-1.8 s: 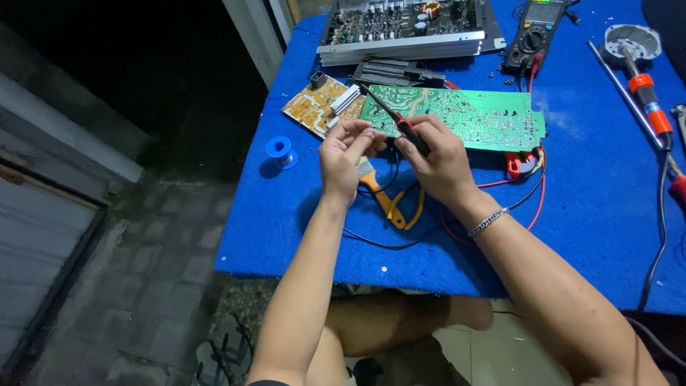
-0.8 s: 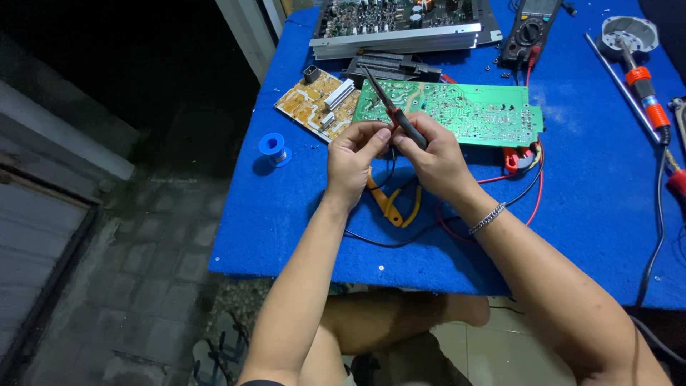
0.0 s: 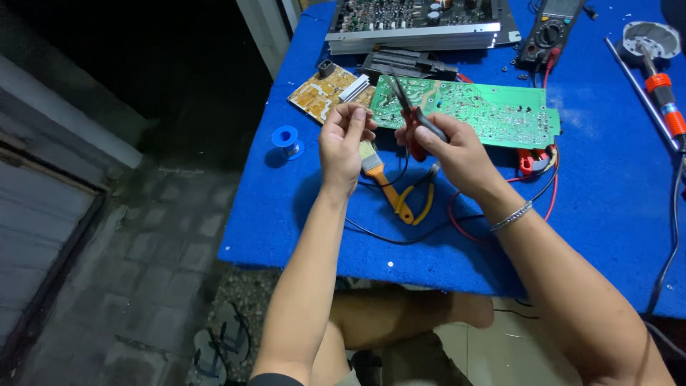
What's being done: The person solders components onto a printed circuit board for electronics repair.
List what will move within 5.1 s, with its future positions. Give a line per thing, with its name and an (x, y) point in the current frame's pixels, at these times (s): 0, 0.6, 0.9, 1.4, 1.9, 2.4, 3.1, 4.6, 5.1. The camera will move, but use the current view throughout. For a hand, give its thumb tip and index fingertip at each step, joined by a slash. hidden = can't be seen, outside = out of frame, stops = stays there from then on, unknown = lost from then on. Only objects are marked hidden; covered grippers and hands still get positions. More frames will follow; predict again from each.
red and black long-nose pliers: (413, 116) (402, 140) (402, 140) (403, 141) (391, 139) (400, 129) (391, 132) (387, 123) (361, 121)
left hand: (360, 109)/(363, 108) (350, 108)/(356, 107) (352, 110)/(358, 109) (354, 110)/(360, 111) (343, 109)/(352, 110) (345, 108)/(348, 107) (346, 109)/(349, 105) (393, 126)/(416, 127) (366, 120)/(377, 133)
right hand: (420, 129)/(408, 130) (414, 143)/(403, 158) (414, 143)/(404, 159) (414, 141)/(407, 162) (402, 142)/(403, 165) (407, 142)/(405, 158) (392, 156)/(405, 145) (411, 133)/(414, 122) (660, 72)/(612, 75)

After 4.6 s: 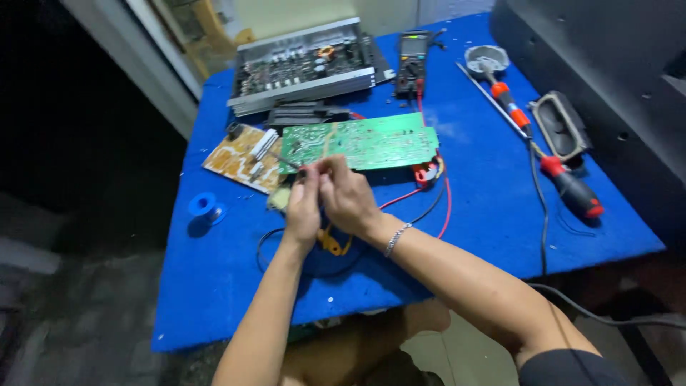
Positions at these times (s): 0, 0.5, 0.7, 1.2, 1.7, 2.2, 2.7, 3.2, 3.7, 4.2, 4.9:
red and black long-nose pliers: (300, 169) (279, 171) (285, 178) (278, 169) (265, 163) (276, 165) (282, 165) (283, 164) (283, 164) (277, 163) (282, 165)
orange soldering iron: (505, 99) (505, 99) (505, 99) (492, 106) (490, 86) (363, 134) (344, 149) (342, 152) (342, 152) (344, 152) (359, 146)
left hand: (308, 170)/(330, 166) (283, 169)/(297, 179) (283, 167)/(294, 178) (284, 168)/(291, 174) (268, 165)/(280, 171) (277, 166)/(282, 178) (282, 167)/(287, 181) stops
right hand: (322, 174)/(322, 164) (496, 90)/(468, 97) (538, 109)/(494, 114) (530, 111)/(489, 107) (511, 84)/(511, 82) (385, 123)/(377, 118) (359, 143)/(349, 136) (359, 145)/(349, 137) (358, 146)/(349, 139) (361, 145)/(351, 139) (369, 136)/(365, 132)

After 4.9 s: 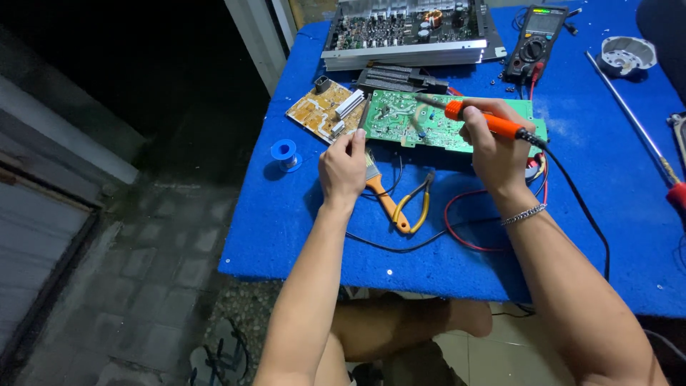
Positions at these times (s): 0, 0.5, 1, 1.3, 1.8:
orange soldering iron: (472, 116) (468, 125) (466, 129) (466, 130) (472, 128)
right hand: (471, 110)/(465, 105) (463, 117)/(461, 113) (460, 122)/(460, 117) (460, 123)/(459, 118) (465, 122)/(465, 118)

